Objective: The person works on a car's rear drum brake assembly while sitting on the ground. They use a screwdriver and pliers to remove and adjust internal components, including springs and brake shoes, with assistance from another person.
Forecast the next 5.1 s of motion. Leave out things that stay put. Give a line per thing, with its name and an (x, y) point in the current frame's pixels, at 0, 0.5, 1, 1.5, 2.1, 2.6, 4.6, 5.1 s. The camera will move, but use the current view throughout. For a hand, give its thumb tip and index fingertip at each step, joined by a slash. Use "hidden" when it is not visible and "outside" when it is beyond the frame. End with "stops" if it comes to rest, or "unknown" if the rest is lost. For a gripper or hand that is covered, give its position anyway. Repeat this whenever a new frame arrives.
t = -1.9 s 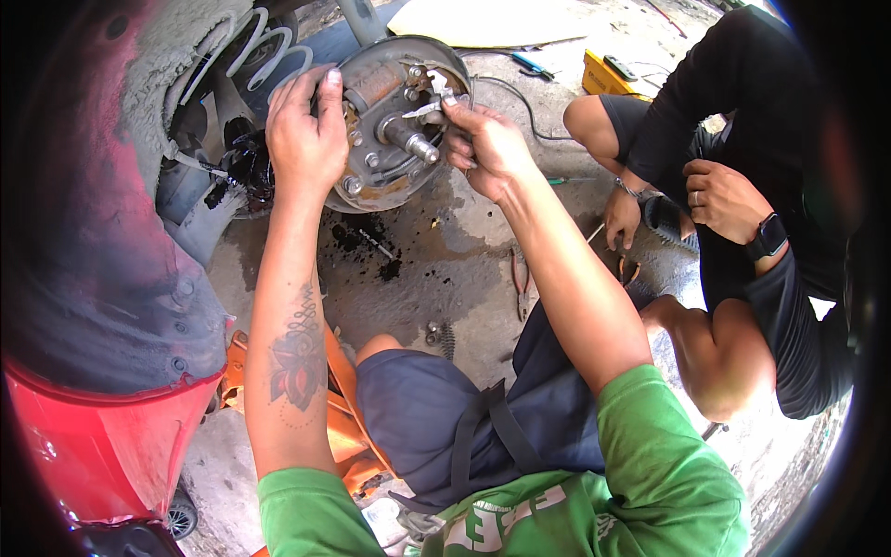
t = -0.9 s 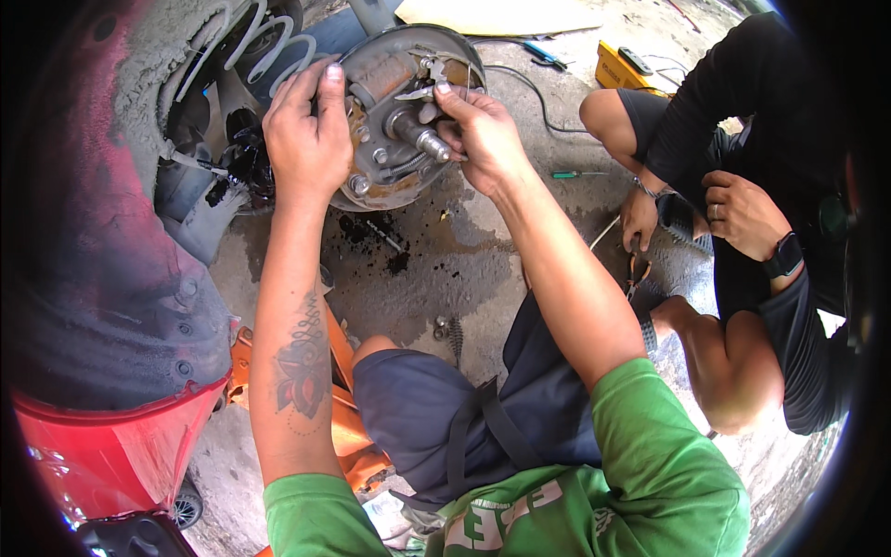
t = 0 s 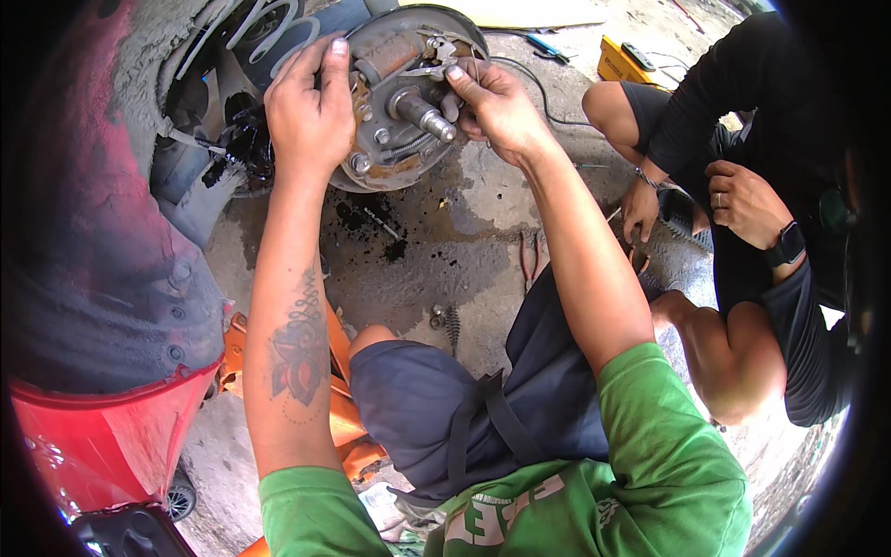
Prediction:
left hand: (341, 44)/(337, 39) (350, 42)/(336, 29) (410, 86)/(395, 68) (315, 85)/(305, 71) (323, 58)/(324, 83) (327, 62)/(328, 79) (305, 54)/(296, 54) (269, 55)/(266, 63)
right hand: (448, 73)/(436, 81) (445, 71)/(454, 74) (442, 69)/(464, 72) (443, 69)/(454, 75) (414, 77)/(457, 62) (427, 63)/(453, 58) (489, 276)/(485, 240) (658, 381)/(646, 379)

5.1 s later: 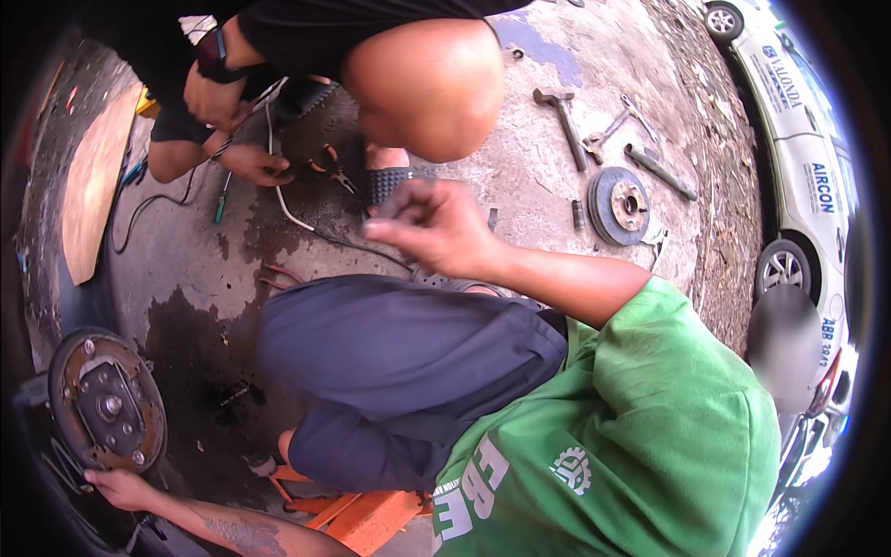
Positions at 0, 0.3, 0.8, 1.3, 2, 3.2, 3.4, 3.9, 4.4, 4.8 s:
silver brake adjuster strut: hidden (567, 277) (547, 285) (474, 153) (234, 338) (91, 431) (91, 432) (93, 443) (91, 437) (89, 434)
left hand: (85, 470)/(91, 467) (77, 469)/(81, 464) (72, 463)/(84, 460) (84, 453)/(95, 444) (87, 461)/(95, 450) (111, 466)/(105, 453) stops
right hand: (390, 232)/(392, 239) (495, 296)/(484, 300) (553, 293)/(551, 280) (466, 175)/(462, 158) (218, 352)/(198, 319) (84, 392)/(92, 379) (84, 394)/(92, 381) (90, 407)/(95, 395) (90, 399)/(95, 391) (95, 401)/(96, 393)

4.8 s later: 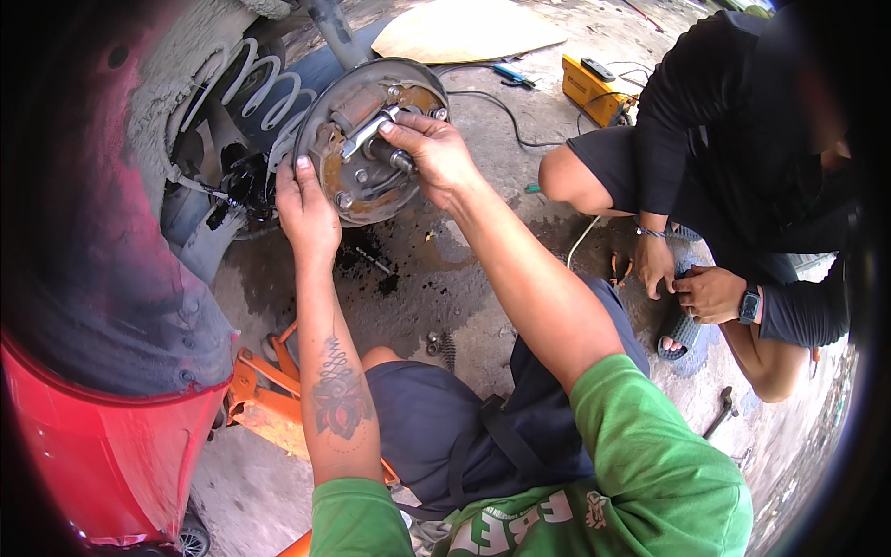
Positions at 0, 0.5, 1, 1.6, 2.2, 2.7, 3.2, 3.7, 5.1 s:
silver brake adjuster strut: (369, 131) (465, 148) (614, 441) (576, 516) (525, 512) (555, 530) hidden hidden (401, 264)
left hand: (301, 158)/(309, 149) (292, 163)/(297, 161) (253, 129)/(251, 129) (302, 149)/(304, 145) (410, 126)/(398, 126) (295, 101)/(279, 119) unknown
right hand: (381, 127)/(378, 124) (461, 126)/(447, 119) (621, 433)/(605, 439) (596, 505)/(583, 506) (542, 519)/(541, 510) (554, 523)/(555, 520) (563, 382)/(559, 371) (448, 382)/(445, 377) (417, 268)/(408, 257)

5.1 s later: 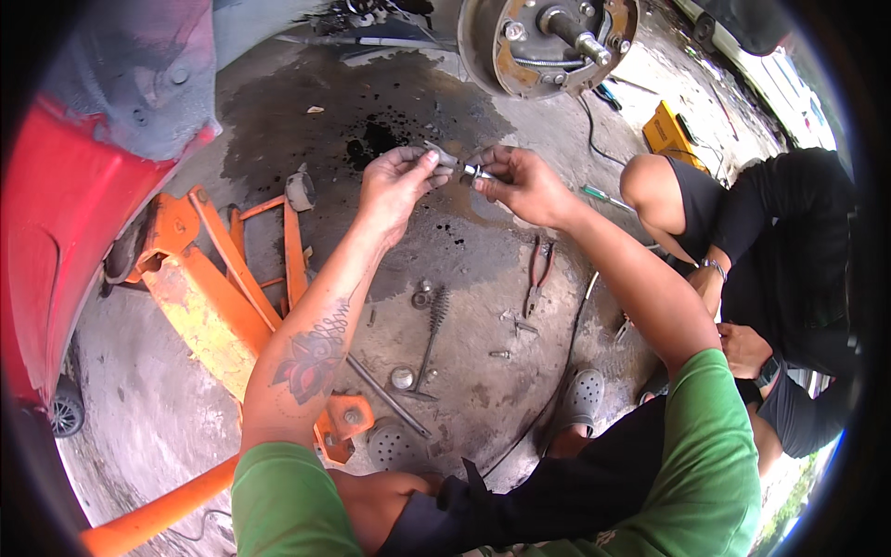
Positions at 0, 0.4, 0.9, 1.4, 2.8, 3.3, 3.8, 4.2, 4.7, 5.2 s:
silver brake adjuster strut: (462, 170) (429, 160) (541, 144) (591, 51) (561, 17) (558, 4) (552, 4) (553, 3) (558, 0) (552, 10)
left hand: (433, 151)/(437, 154) (414, 159)/(416, 154) (468, 145)/(460, 125) (588, 88)/(576, 54) (512, 37)/(543, 19) (510, 26)/(542, 5) (505, 18)/outside (511, 18)/outside (500, 23)/outside (498, 32)/(537, 11)
right hand: (476, 185)/(469, 169) (438, 176)/(427, 156) (549, 120)/(537, 117) (606, 29)/(586, 28) (587, 18)/(577, 32) (581, 6)/(575, 20) (576, 11)/(557, 18) (578, 10)/(560, 17) (600, 39)/(591, 17) (581, 10)/(578, 17)

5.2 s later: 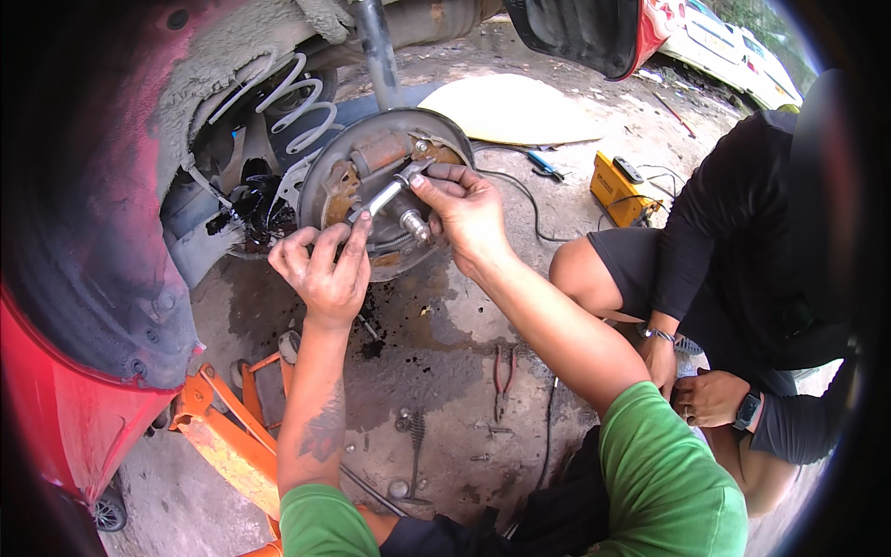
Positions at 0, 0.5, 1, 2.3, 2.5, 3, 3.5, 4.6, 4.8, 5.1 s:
silver brake adjuster strut: (388, 194) (384, 210) (388, 212) (347, 326) (356, 311) (357, 317) (344, 300) (377, 263) (383, 262) (394, 260)
small flat metal adjuster lever: (482, 425) (482, 425) (482, 425) (482, 425) (483, 420) (492, 417) (439, 383) (391, 257) (395, 251) (409, 245)
left hand: (353, 238)/(366, 214) (353, 251)/(369, 236) (358, 251)/(366, 238) (339, 319)/(332, 311) (337, 315)/(338, 303) (341, 331)/(352, 307) (331, 314)/(336, 290) (343, 294)/(348, 257) (352, 292)/(359, 252) (360, 289)/(372, 250)
right hand: (412, 177)/(424, 174) (414, 190)/(431, 170) (416, 186)/(435, 161) (498, 421)/(499, 416) (501, 416)/(501, 409) (508, 422)/(513, 411) (463, 385)/(460, 384) (425, 258)/(416, 246) (430, 250)/(418, 237) (436, 246)/(426, 233)

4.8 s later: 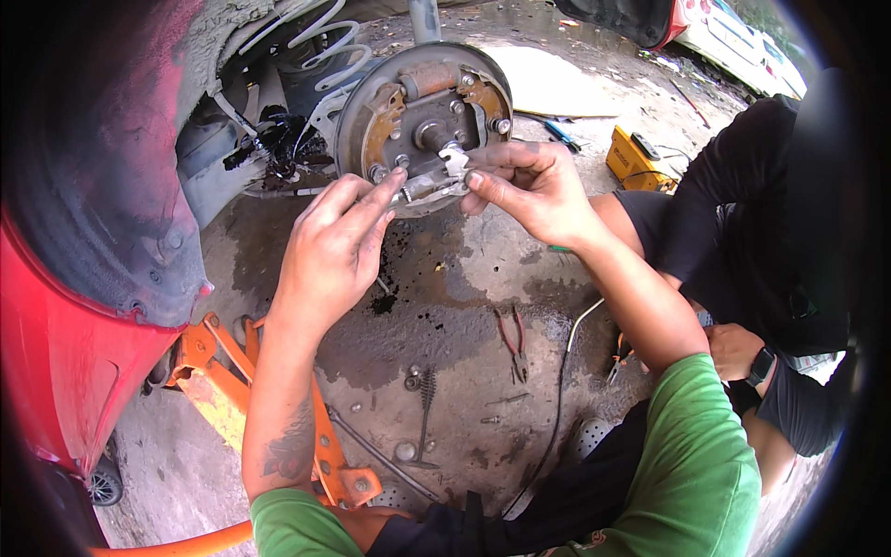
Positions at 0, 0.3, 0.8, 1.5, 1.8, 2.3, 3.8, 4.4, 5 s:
silver brake adjuster strut: (425, 188) (435, 188) (439, 183) (459, 119) (459, 117) (460, 116) (453, 114) (452, 109) (445, 108)
small flat metal adjuster lever: (454, 162) (465, 160) (470, 154) (481, 95) (477, 96) (477, 94) (480, 95) (475, 100) (471, 100)
left hand: (388, 220)/(402, 174) (397, 217)/(414, 174) (406, 209)/(424, 167) (437, 143)/(445, 112) (437, 132)/(443, 109) (440, 131)/(442, 109) (425, 136)/(435, 103) (424, 144)/(441, 106) (418, 131)/(432, 114)
right hand: (474, 179)/(460, 168) (479, 178)/(467, 166) (483, 170)/(469, 162) (484, 114)/(481, 109) (479, 113)/(478, 114) (483, 112)/(478, 113) (486, 112)/(481, 113) (477, 104)/(477, 106) (475, 106)/(475, 107)

